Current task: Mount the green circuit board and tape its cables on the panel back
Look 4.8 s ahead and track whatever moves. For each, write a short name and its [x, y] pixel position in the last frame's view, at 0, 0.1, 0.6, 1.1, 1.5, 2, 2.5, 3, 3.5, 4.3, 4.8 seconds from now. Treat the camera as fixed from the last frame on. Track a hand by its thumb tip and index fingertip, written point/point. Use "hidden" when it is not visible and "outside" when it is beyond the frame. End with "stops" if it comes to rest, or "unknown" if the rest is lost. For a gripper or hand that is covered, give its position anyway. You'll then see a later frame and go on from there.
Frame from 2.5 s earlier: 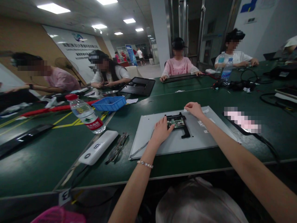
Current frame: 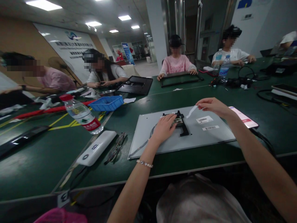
long white tape strip: [192, 111] [188, 115] [187, 126] [187, 124] [182, 123] [182, 123] [184, 124] [188, 118] [194, 114] [200, 114] [200, 114]
small white tape piece: hidden hidden [173, 113] [173, 113] [173, 113] [173, 113] [173, 113] [173, 113] [173, 113] [173, 112] [183, 108]
left hand: [175, 125]/[178, 116] [173, 122]/[175, 114] [181, 128]/[187, 123] [184, 131]/[187, 128] [181, 132]/[185, 127] [180, 133]/[184, 128] [181, 133]/[186, 129] [179, 129]/[185, 121] [159, 119]/[161, 114] [160, 115]/[160, 116] [158, 117]/[159, 119]
right hand: [199, 106]/[195, 107] [198, 111]/[194, 111] [195, 126]/[191, 126] [193, 123]/[190, 125] [187, 124]/[184, 127] [188, 124]/[184, 125] [188, 126]/[186, 126] [193, 118]/[193, 118] [199, 110]/[198, 108] [175, 112]/[172, 114] [186, 107]/[182, 108]

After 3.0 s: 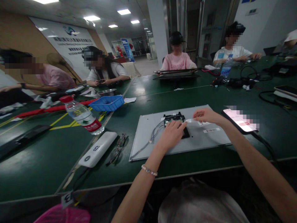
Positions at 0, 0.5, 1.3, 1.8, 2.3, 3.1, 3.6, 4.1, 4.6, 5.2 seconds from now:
long white tape strip: [189, 120] [195, 115] [202, 116] stops
small white tape piece: [174, 114] [174, 114] [174, 113] [185, 109] [185, 110] [184, 110] [184, 110] hidden hidden hidden
left hand: [181, 131]/[187, 123] [160, 121]/[162, 116] [161, 116]/[161, 117] [159, 118]/[160, 120] [163, 119]/[162, 120] [162, 117]/[162, 119] [175, 122]/[167, 122] [175, 122]/[168, 120] stops
right hand: [195, 121]/[194, 120] [200, 112]/[199, 110] [176, 114]/[174, 115] [188, 108]/[184, 108] [187, 110]/[184, 110] [185, 110]/[184, 112] [185, 111]/[183, 110] [187, 109]/[184, 109] [177, 113]/[174, 114] [177, 114]/[175, 114]

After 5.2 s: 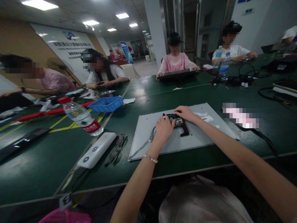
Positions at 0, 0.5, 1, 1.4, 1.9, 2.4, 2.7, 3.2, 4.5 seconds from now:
long white tape strip: [200, 114] [200, 114] [200, 114] [200, 114] [200, 114] [200, 114] [200, 114] [196, 113] [188, 126]
left hand: [174, 121]/[167, 117] [174, 120]/[165, 114] [173, 121]/[165, 114] [173, 120]/[165, 115] [174, 120]/[167, 119] [174, 121]/[167, 118] [173, 120]/[166, 113] [172, 118]/[167, 110] [183, 128]/[190, 126]
right hand: [176, 113]/[173, 113] [176, 113]/[173, 114] [175, 113]/[173, 113] [176, 113]/[173, 114] [176, 113]/[173, 113] [176, 113]/[174, 114] [176, 112]/[173, 113] [198, 113]/[198, 109] [191, 125]/[189, 124]

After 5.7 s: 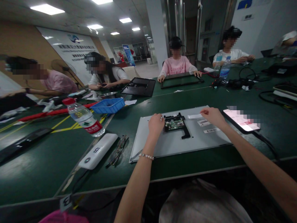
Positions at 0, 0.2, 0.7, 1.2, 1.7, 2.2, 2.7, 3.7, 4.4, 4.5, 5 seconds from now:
long white tape strip: [195, 116] [202, 116] stops
small white tape piece: [175, 115] [175, 115] [175, 115] [175, 115] [184, 113] [189, 113] [189, 111] [184, 112] [184, 112] [185, 111] [182, 109]
left hand: [162, 118]/[163, 118] [165, 118]/[163, 118] [163, 119]/[164, 120] [161, 118]/[162, 119] [160, 119]/[162, 119] [160, 118]/[162, 120] [163, 116]/[163, 119] [173, 125]/[168, 120] stops
right hand: [202, 114]/[201, 114] [202, 113]/[200, 110] [177, 115]/[174, 116] [177, 115]/[174, 117] [186, 113]/[183, 113] [191, 115]/[188, 111] [189, 112]/[188, 109] [186, 115]/[182, 113] [186, 113]/[184, 113] [186, 111]/[184, 112] [184, 111]/[181, 110]

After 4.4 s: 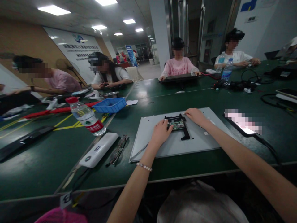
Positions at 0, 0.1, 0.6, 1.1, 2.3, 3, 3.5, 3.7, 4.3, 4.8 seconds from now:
small white tape piece: [185, 113] [185, 113] [183, 110] [179, 111] hidden hidden hidden hidden hidden hidden
right hand: [187, 114]/[185, 115] [187, 113]/[185, 113] [184, 112]/[182, 112] [180, 112]/[178, 113] [177, 117]/[175, 118] [178, 114]/[175, 115] [178, 115]/[176, 117] [178, 116]/[175, 117] [179, 113]/[176, 115] [203, 116]/[202, 113]

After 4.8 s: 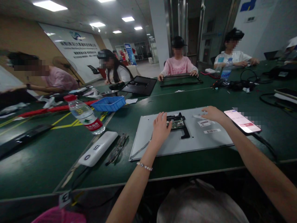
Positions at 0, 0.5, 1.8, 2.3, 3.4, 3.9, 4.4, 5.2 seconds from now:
long white tape strip: [199, 116] [191, 115] [189, 128] [190, 118] [203, 116] hidden hidden hidden
left hand: [171, 121]/[167, 114] [169, 121]/[169, 113] [181, 133]/[188, 129] [176, 126]/[181, 120] [169, 122]/[168, 121] [169, 123]/[168, 121] [168, 123]/[166, 118] [168, 122]/[166, 118]
right hand: [202, 115]/[201, 112] [198, 113]/[195, 112] [194, 128]/[190, 129] [196, 117]/[192, 116] [176, 115]/[174, 117] [187, 112]/[184, 113] [195, 117]/[192, 115] [192, 112]/[190, 110]

